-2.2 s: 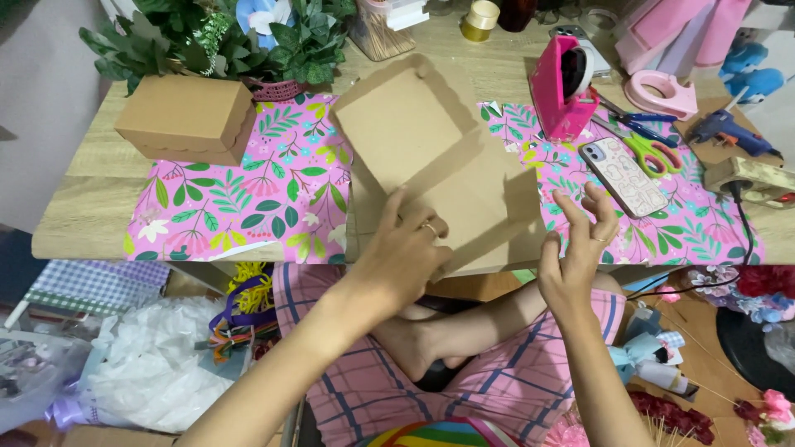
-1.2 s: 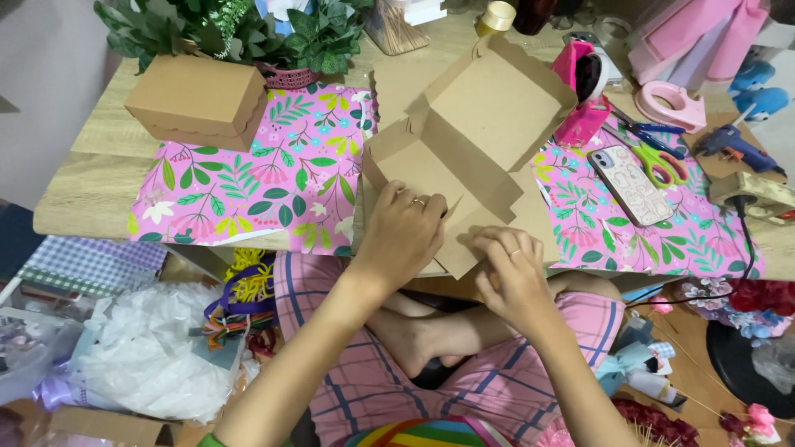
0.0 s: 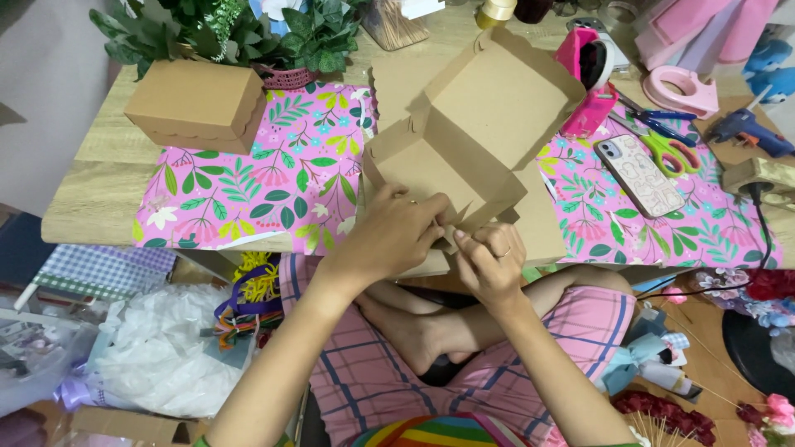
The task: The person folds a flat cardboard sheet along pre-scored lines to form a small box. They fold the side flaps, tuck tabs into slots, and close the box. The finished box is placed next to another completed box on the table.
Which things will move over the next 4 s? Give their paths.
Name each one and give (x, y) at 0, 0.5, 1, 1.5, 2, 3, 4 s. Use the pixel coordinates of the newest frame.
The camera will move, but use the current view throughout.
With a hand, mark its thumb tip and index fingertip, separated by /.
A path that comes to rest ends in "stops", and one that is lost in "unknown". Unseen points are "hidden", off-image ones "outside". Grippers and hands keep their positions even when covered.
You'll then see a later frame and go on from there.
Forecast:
brown cardboard box with scalloped lid: (466, 151) (468, 151) (463, 151) (456, 148) (453, 146) (469, 154) (498, 182)
left hand: (442, 230)/(440, 226) (445, 229)/(439, 228) (437, 230)/(436, 228) (437, 230)/(436, 232) (438, 229)/(443, 223) (444, 237)/(438, 233) (457, 250)/(474, 251)
right hand: (463, 232)/(458, 237) (465, 232)/(464, 238) (453, 231)/(449, 224) (454, 231)/(452, 240) (453, 228)/(451, 233) (498, 254)/(473, 244) (516, 243)/(516, 237)

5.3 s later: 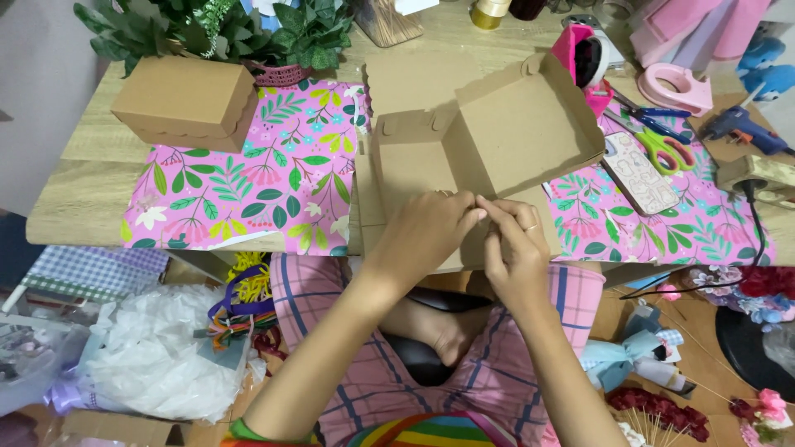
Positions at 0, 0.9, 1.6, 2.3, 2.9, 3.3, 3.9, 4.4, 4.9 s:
brown cardboard box with scalloped lid: (478, 151) (482, 160) (470, 149) (469, 151) (474, 151) (473, 152) (474, 153) (475, 245) (473, 276)
left hand: (475, 210)/(466, 214) (457, 203)/(447, 219) (457, 207)/(453, 217) (470, 221)/(472, 219) (474, 220)/(474, 220) (470, 215)/(464, 220) (469, 223)/(473, 224) (384, 238)/(398, 220) (400, 303)/(401, 262)
right hand: (497, 228)/(479, 200) (472, 233)/(473, 236) (476, 222)/(475, 229) (483, 218)/(478, 224) (487, 223)/(490, 222) (485, 220)/(488, 220) (486, 221)/(490, 221) (550, 249)/(553, 208) (539, 290)/(532, 259)

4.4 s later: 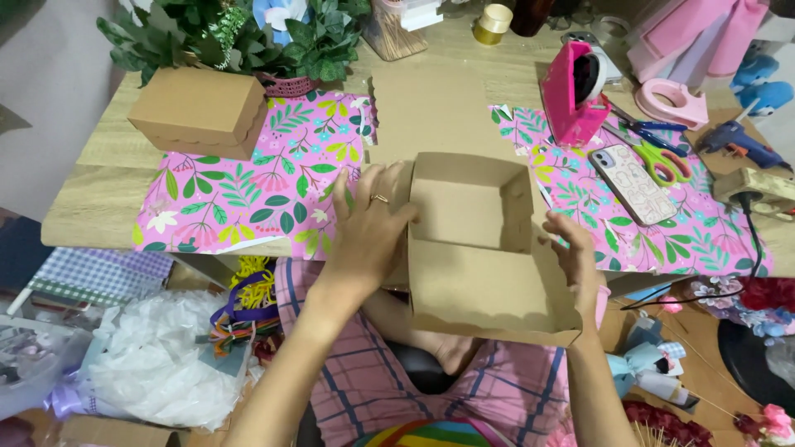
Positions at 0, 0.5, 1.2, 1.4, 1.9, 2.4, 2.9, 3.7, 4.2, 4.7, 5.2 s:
brown cardboard box with scalloped lid: (482, 246) (481, 274) (490, 286) (491, 261) (479, 245) (475, 251) (478, 248) (475, 255) stops
left hand: (394, 238)/(408, 220) (411, 298)/(413, 258) (417, 326)/(411, 314) (420, 310)/(409, 296) (418, 280)/(405, 288) (419, 278)/(402, 231) (442, 230)/(416, 212) (435, 225)/(409, 218) (432, 220)/(405, 218) (425, 215)/(407, 197) (422, 218)/(400, 191)
right hand: (554, 250)/(557, 211) (544, 289)/(537, 259) (543, 306)/(545, 286) (542, 301)/(555, 281) (534, 281)/(543, 255) (530, 225)/(530, 207) (528, 226)/(530, 211) (525, 230)/(527, 217) (521, 217)/(522, 210) stops

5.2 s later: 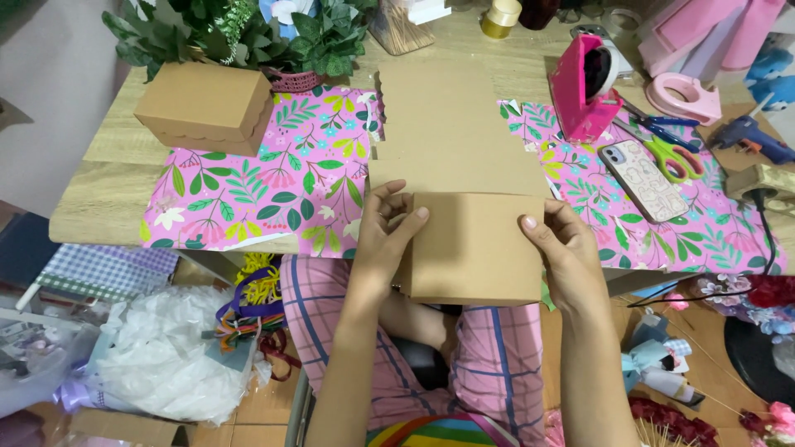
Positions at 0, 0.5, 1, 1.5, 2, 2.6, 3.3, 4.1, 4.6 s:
brown cardboard box with scalloped lid: (477, 248) (479, 248) (480, 248) (478, 250) (477, 250) (488, 232) (313, 108) (235, 54) (214, 19)
left hand: (425, 212)/(402, 185) (428, 210)/(418, 190) (426, 207)/(420, 193) (422, 207)/(426, 185) (424, 207)/(439, 177) (423, 206)/(414, 183) (274, 137)/(241, 131) (217, 71)/(194, 111) (492, 254)/(479, 186)
right hand: (524, 215)/(526, 202) (525, 216)/(529, 210) (531, 210)/(529, 212) (533, 209)/(530, 214) (526, 210)/(517, 208) (555, 256)/(558, 237) (496, 174)/(483, 169) (485, 177)/(479, 168) (482, 215)/(471, 180)

